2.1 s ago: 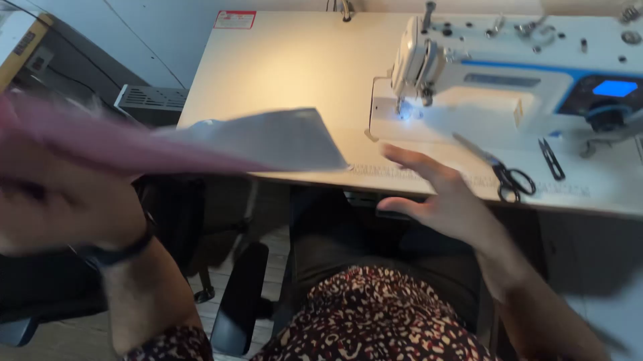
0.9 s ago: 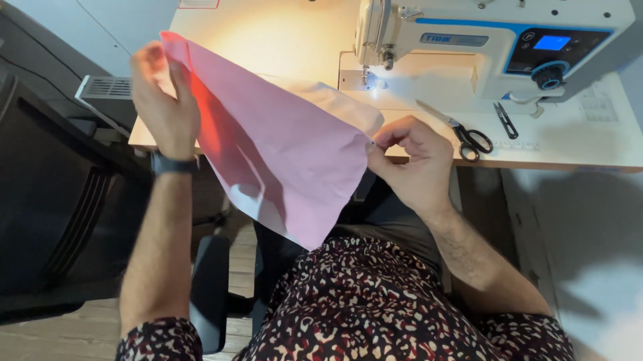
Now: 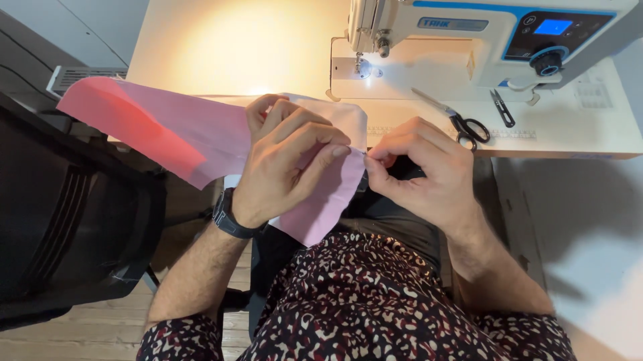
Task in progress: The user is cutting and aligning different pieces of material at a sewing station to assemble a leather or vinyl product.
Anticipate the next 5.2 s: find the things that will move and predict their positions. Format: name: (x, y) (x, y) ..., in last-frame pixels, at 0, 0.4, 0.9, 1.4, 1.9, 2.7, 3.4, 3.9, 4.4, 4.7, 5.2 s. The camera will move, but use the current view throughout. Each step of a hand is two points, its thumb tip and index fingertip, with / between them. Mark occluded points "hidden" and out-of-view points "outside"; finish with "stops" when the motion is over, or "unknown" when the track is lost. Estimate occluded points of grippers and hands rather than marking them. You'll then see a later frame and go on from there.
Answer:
pink fabric piece with black and white panels: (226, 140) (227, 142) (218, 146) (266, 132) (239, 129) (196, 260) (272, 221) (318, 232) (317, 236) (316, 242) (341, 259)
black-handled scissors: (457, 120) (457, 120) (457, 120) (457, 120) (457, 120) (457, 120) (457, 120) (457, 127) (463, 223) (436, 234) (460, 186)
left hand: (341, 148)/(340, 145) (352, 151)/(349, 147) (345, 135)/(338, 124) (286, 237)/(293, 216) (253, 223)/(253, 216) (209, 263)/(152, 242) (285, 250)/(278, 242) (306, 258)/(302, 250) (335, 288)/(334, 279) (342, 295)/(341, 286) (321, 255)/(321, 246)
right hand: (369, 158)/(377, 150) (377, 155)/(382, 150) (365, 138)/(369, 129) (370, 47)/(378, 66) (289, 224)/(265, 176) (244, 203)/(232, 187) (456, 127)/(472, 122) (464, 151)/(476, 133) (500, 254)/(495, 212) (489, 260)/(472, 223) (499, 225)/(487, 206)

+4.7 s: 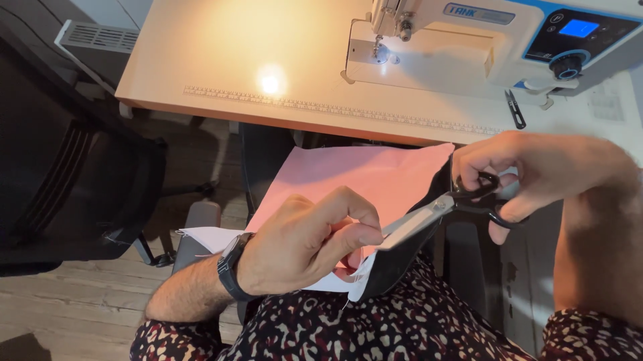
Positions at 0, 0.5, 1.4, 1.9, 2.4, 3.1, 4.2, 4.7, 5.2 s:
pink fabric piece with black and white panels: (347, 186) (366, 206) (328, 198) (338, 212) (356, 178) (223, 131) (217, 166) (221, 166) (228, 170)
black-handled scissors: (450, 203) (478, 157) (501, 120) stops
left hand: (368, 234)/(367, 228) (349, 200)/(347, 195) (241, 192)/(245, 150) (318, 191)/(314, 184) (317, 157)/(304, 132) outside (152, 21)/(153, 11) (169, 15)/(131, 15) (200, 42)/(199, 30)
right hand: (497, 232)/(483, 197) (509, 199)/(499, 181) (384, 200)/(370, 160) (378, 210)/(372, 207) (392, 142)/(387, 142) outside (263, 23)/(258, 13) (258, 75)/(270, 61) (298, 92)/(302, 83)

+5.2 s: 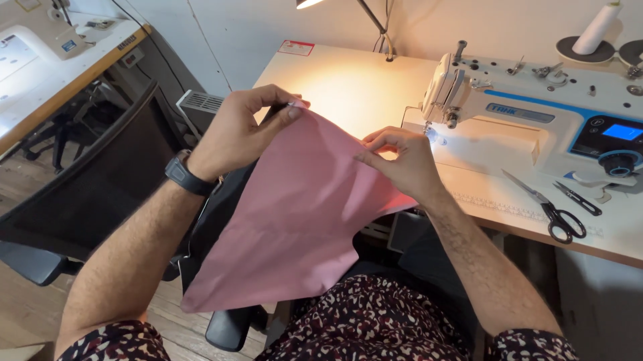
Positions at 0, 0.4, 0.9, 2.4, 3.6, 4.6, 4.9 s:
pink fabric piece with black and white panels: (291, 211) (295, 215) (305, 218) (306, 200) (335, 213) (337, 180) (338, 182)
left hand: (298, 114)/(299, 106) (303, 120)/(307, 113) (305, 114)/(306, 115) (315, 89)/(309, 93) (405, 163)/(410, 154) (421, 164)/(425, 149) (413, 153)/(415, 136)
right hand: (359, 158)/(363, 151) (367, 157)/(368, 148) (374, 165)/(372, 158) (383, 179)/(384, 181) (389, 262)/(389, 272) (391, 256)/(390, 266) (394, 245)/(393, 257)

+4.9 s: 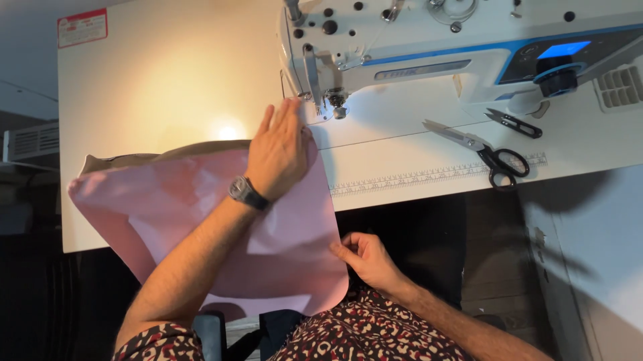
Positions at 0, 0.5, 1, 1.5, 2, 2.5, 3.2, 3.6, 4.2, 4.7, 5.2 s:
pink fabric piece with black and white panels: (226, 226) (230, 228) (231, 231) (230, 235) (224, 238) (218, 237) (212, 221) (212, 214) (209, 210) (209, 195) (211, 190)
left hand: (305, 131)/(296, 102) (306, 125)/(302, 114) (297, 137)/(289, 131) (302, 143)/(293, 137) (312, 153)/(307, 148) (316, 184)/(317, 158) (317, 167)/(308, 128) (320, 162)/(311, 127) (318, 171)/(310, 142) (322, 154)/(311, 119) (322, 153)/(312, 118)
right hand: (333, 247)/(338, 257) (332, 242)/(335, 250) (332, 258)/(335, 260) (327, 216)/(328, 221) (338, 219)/(337, 229) (336, 222)/(337, 232) (340, 231)/(335, 238) (339, 230)/(336, 242) (336, 241)/(335, 252) (335, 221)/(332, 229) (335, 221)/(332, 230)

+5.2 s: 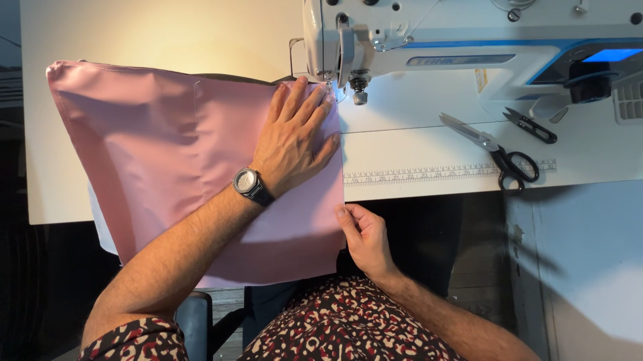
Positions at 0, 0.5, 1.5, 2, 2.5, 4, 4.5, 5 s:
pink fabric piece with black and white panels: (206, 170) (206, 171) (212, 184) (210, 180) (209, 177) (210, 179) (218, 177) (213, 182)
left hand: (334, 139)/(327, 98) (336, 140)/(326, 100) (338, 148)/(325, 112) (337, 146)/(328, 107) (337, 150)/(327, 110) (338, 148)/(330, 107) (340, 143)/(328, 105) (339, 148)/(323, 109)
right hand: (339, 211)/(334, 219) (340, 213)/(335, 222) (340, 237)/(352, 257) (357, 248)/(354, 241) (505, 138)/(528, 125) (539, 153)/(538, 151) (341, 227)/(347, 235) (343, 229)/(344, 244)

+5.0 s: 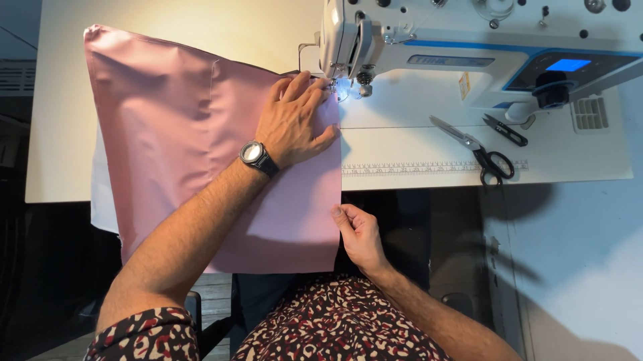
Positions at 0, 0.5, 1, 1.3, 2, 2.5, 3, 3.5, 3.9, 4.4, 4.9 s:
pink fabric piece with black and white panels: (216, 155) (216, 149) (217, 143) (217, 137) (217, 124) (217, 119) (224, 118) (220, 114) (224, 110) (221, 102) (225, 92)
left hand: (335, 128)/(322, 93) (335, 123)/(322, 85) (334, 115)/(323, 77) (335, 111)/(320, 72) (334, 96)/(322, 51) (332, 97)/(322, 42) (324, 159)/(332, 121) (323, 164)/(331, 121) (324, 166)/(334, 119) (336, 179)/(337, 127) (337, 199)/(335, 135)
right hand: (335, 209)/(334, 224) (334, 205)/(336, 221) (335, 201)/(335, 216) (336, 202)/(334, 216) (334, 196)/(333, 211) (340, 189)/(346, 210) (336, 189)/(327, 204) (340, 187)/(344, 210) (340, 185)/(337, 206) (336, 188)/(323, 199) (360, 175)/(357, 155)

